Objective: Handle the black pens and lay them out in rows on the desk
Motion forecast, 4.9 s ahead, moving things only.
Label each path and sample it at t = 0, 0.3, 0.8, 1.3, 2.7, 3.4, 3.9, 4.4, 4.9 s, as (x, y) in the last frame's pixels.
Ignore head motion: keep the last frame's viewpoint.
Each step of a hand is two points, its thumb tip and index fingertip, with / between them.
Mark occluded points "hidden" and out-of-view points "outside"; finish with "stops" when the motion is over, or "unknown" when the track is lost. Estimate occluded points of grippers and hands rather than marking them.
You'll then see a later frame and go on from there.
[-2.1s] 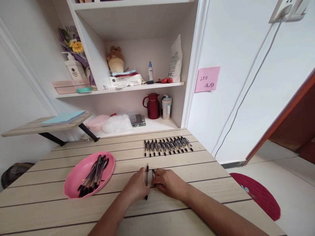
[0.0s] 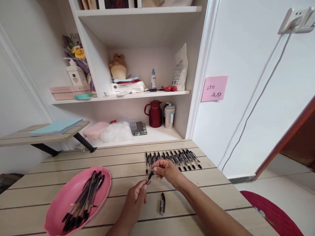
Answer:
clear pen cap with black clip: (162, 203) (162, 203) (162, 203) (162, 203) (162, 203) (161, 158) (155, 166) (151, 172) (149, 175)
right hand: (153, 169)/(153, 169) (151, 169)/(156, 173) (151, 169)/(152, 171) (152, 172)/(153, 171) (151, 177)/(156, 177) (160, 158)/(161, 156) (154, 165)/(155, 162) (150, 174)/(149, 169) (148, 176)/(147, 172)

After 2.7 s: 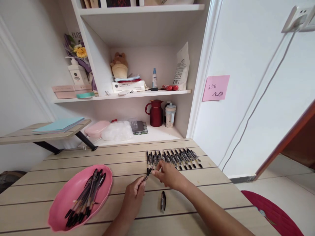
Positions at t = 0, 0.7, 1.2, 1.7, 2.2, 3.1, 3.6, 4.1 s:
black gel pen: (145, 178) (145, 179) (145, 179) (146, 180) (144, 182) (146, 183) (143, 182) (85, 186)
clear pen cap with black clip: (163, 201) (162, 156) (156, 165) (152, 170) (150, 173) (152, 173) (151, 173) hidden
left hand: (146, 182)/(149, 178) (146, 183)/(148, 177) (145, 183)/(148, 178) (146, 184)/(149, 180) (146, 186)/(150, 183) (147, 186)/(150, 179) (146, 185)/(149, 179) (86, 185)/(85, 191)
right hand: (152, 175)/(157, 175) (162, 157)/(162, 154) (156, 163)/(156, 160) (151, 172)/(150, 167) (149, 174)/(149, 170) (152, 171)/(151, 169) (152, 172)/(151, 169) (157, 166)/(155, 166)

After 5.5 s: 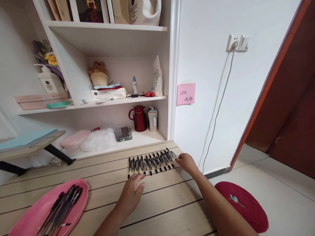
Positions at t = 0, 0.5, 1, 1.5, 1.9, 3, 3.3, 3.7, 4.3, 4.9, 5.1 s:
black gel pen: (173, 155) (145, 175) (148, 170) (151, 172) stops
left hand: (145, 184)/(147, 178) (144, 169)/(146, 169) (152, 174)/(154, 178) (154, 175)/(156, 179) stops
right hand: (178, 160)/(179, 164) (152, 174)/(153, 177) (180, 160)/(177, 157) (158, 152)/(158, 151) (154, 156)/(154, 153) (153, 159)/(157, 162) (153, 159)/(155, 160) (153, 160)/(157, 161) (153, 159)/(156, 160) (153, 160)/(157, 161) (160, 149)/(160, 155)

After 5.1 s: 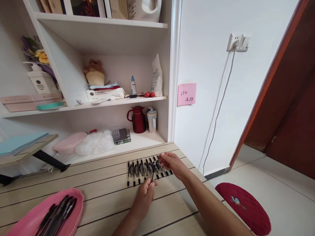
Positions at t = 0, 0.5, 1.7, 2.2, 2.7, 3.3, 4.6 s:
black gel pen: (152, 178) (153, 178) (153, 179) (154, 179) (153, 179) (150, 177) (40, 227)
black gel pen: (170, 162) (170, 162) (170, 162) hidden hidden hidden (173, 168)
clear pen cap with black clip: (174, 157) (174, 157) (176, 151) (161, 155) (156, 166) (153, 166) hidden
left hand: (156, 184)/(158, 186) (156, 184)/(158, 186) (156, 184)/(158, 187) (157, 185)/(159, 187) (156, 185)/(158, 188) (152, 180)/(155, 181) (36, 231)/outside
right hand: (161, 154)/(161, 160) (154, 165)/(156, 167) (175, 157)/(174, 152) (159, 155)/(160, 155) (155, 168)/(155, 167) (156, 160)/(155, 163) (173, 169)/(176, 170)

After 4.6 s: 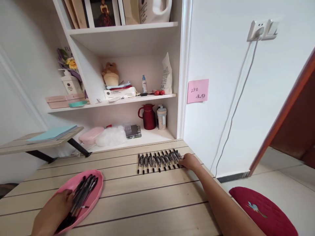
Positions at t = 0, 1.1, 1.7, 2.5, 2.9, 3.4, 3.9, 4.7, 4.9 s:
black gel pen: (179, 160) (153, 169) (158, 170) stops
left hand: (73, 194)/(74, 201) (155, 168)/(158, 172) (159, 171)/(162, 175) (161, 172)/(164, 176) stops
right hand: (180, 163)/(183, 164) (180, 157)/(184, 159) (180, 157)/(179, 158) (164, 152)/(165, 154) (164, 157)/(165, 157) (164, 159)/(166, 160) (163, 160)/(167, 161) (161, 161)/(165, 162) (161, 160)/(163, 162)

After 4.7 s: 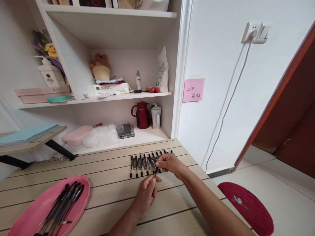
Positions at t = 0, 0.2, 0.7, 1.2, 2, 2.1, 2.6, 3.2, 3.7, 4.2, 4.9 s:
clear pen cap with black clip: (174, 155) (174, 155) (174, 155) (174, 155) (174, 155) (174, 155) (174, 155) (174, 155) (174, 155) (175, 149) (160, 156)
right hand: (156, 164)/(160, 166) (156, 164)/(158, 165) (155, 161)/(159, 164) (156, 164)/(154, 163) (155, 163)/(158, 164) (155, 163)/(157, 164) (156, 163)/(158, 164) (155, 164)/(160, 166) (177, 155)/(173, 155) (177, 152)/(175, 150) (161, 156)/(163, 152)

